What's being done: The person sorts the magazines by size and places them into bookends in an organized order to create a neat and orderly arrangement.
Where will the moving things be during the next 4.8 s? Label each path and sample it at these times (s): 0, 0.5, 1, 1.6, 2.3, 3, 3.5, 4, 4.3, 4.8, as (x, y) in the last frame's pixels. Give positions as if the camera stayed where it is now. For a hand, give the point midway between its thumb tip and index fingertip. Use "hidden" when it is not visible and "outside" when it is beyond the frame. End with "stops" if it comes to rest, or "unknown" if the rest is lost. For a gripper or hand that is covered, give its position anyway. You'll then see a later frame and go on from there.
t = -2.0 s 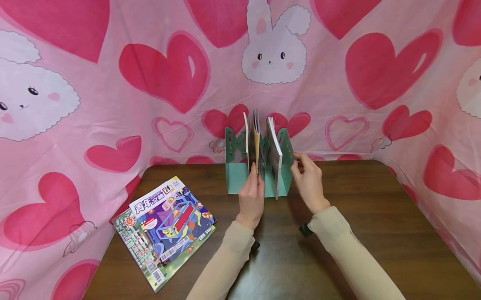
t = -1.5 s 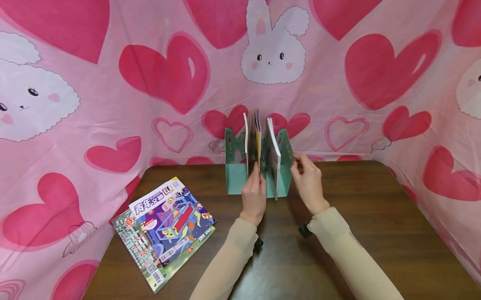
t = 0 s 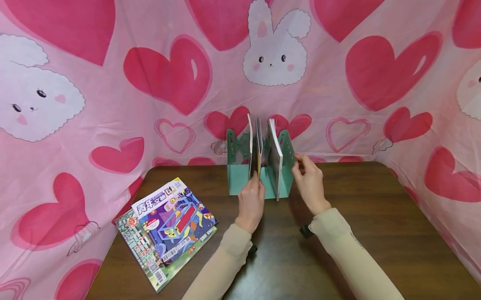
yellow-covered magazine: (259, 152) (255, 153) (259, 155) (251, 155) stops
left hand: (260, 177) (258, 176) (257, 183) (253, 182) (250, 183) (220, 193) (183, 208) (161, 222) (154, 228) (150, 232)

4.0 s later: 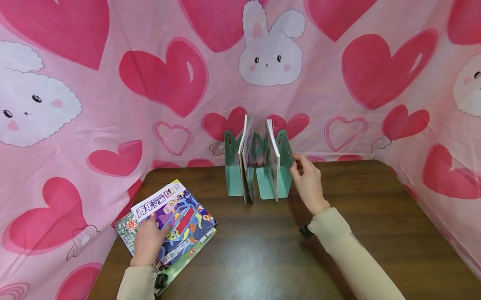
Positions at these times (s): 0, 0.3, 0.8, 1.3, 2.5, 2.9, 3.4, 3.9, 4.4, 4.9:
purple cartoon-cover magazine: (174, 221) (174, 221) (173, 221) (173, 220) (175, 217) (175, 212) (176, 201) (187, 199) (200, 200) (210, 198)
left hand: (161, 224) (153, 230) (149, 235) (149, 232) (147, 222) (150, 215) (154, 211) (164, 213) (173, 218) (182, 220)

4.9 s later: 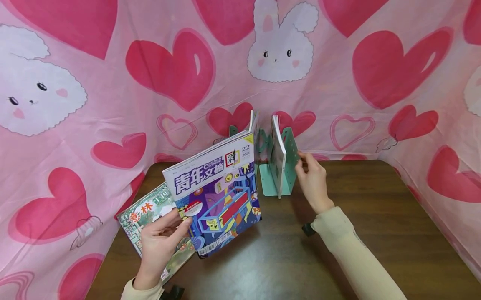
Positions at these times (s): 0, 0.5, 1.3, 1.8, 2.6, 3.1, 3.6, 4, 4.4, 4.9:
purple cartoon-cover magazine: (217, 194) (241, 188) (252, 168) (258, 156) (258, 152) stops
left hand: (187, 216) (217, 207) (239, 185) (248, 175) (254, 171) (256, 171) (260, 166) (261, 169) stops

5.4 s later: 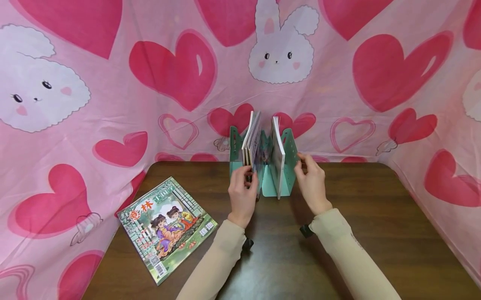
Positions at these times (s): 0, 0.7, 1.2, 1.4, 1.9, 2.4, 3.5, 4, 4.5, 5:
left hand: (254, 171) (229, 174) (201, 182) (187, 188) (157, 204) (138, 223) (137, 237) (137, 236) (139, 232) (144, 225)

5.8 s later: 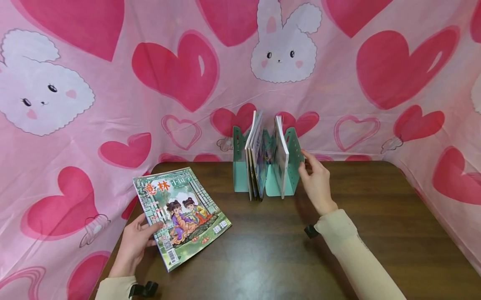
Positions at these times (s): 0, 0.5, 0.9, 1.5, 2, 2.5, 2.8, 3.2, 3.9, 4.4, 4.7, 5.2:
green magazine with two girls on the cover: (182, 216) (182, 197) (180, 189) (182, 185) (197, 184) (210, 182) (218, 177) (223, 171) (230, 156) (234, 152) stops
left hand: (155, 218) (161, 211) (163, 209) (169, 212) (184, 215) (197, 211) (205, 205) (212, 196) (225, 180) (231, 175) stops

